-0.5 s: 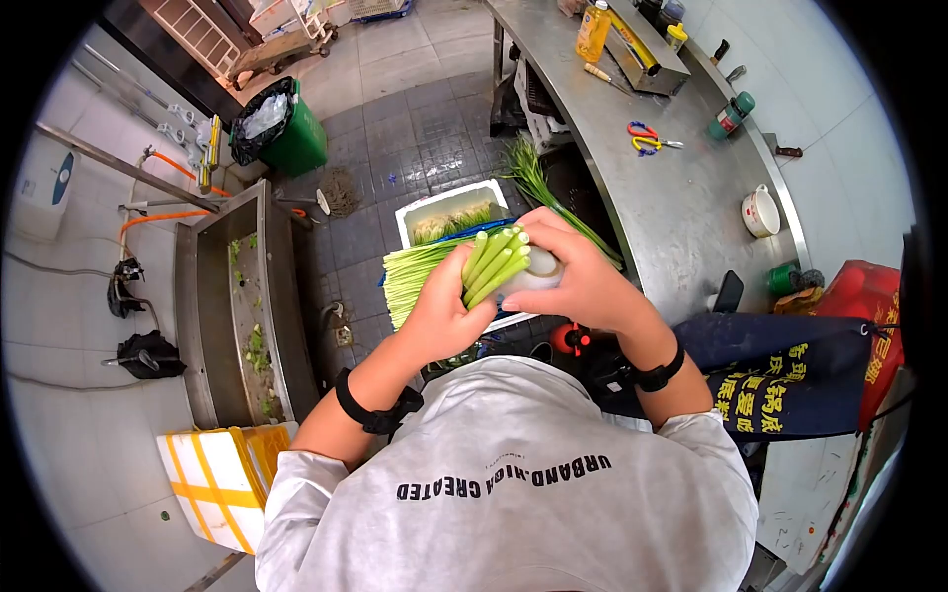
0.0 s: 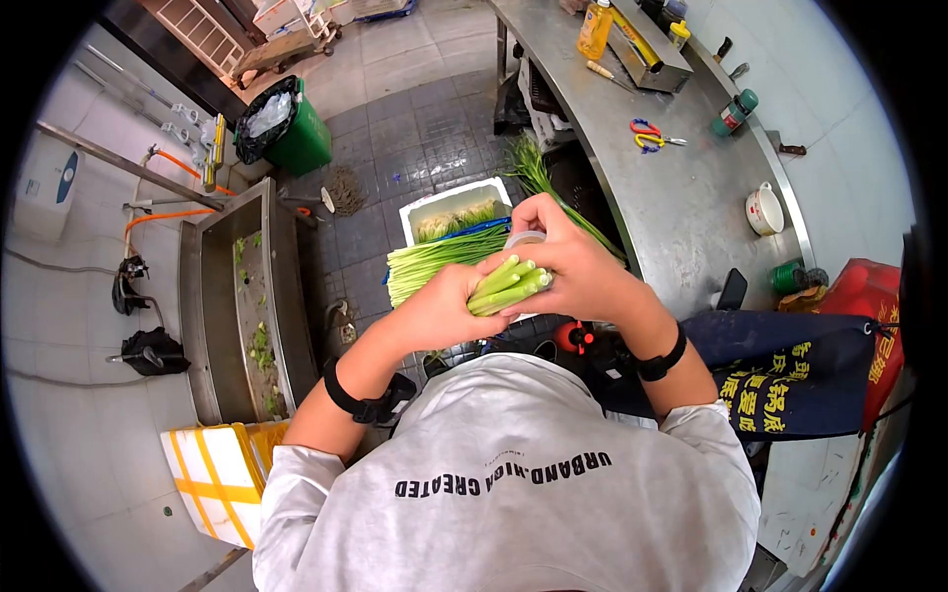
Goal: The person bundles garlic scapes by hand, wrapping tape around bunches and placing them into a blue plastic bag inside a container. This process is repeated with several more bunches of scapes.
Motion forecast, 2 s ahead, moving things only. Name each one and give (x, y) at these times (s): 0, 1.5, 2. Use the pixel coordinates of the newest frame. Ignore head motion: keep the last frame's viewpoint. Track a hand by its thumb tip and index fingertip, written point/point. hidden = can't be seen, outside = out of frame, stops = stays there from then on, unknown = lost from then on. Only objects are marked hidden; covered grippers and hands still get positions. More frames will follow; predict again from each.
bunch of garlic scapes: (508, 286) (513, 284) (509, 266)
roll of tape: (526, 246) (521, 251) (525, 279)
left hand: (502, 316)/(507, 299) (503, 324)/(515, 301) (501, 291)/(495, 277)

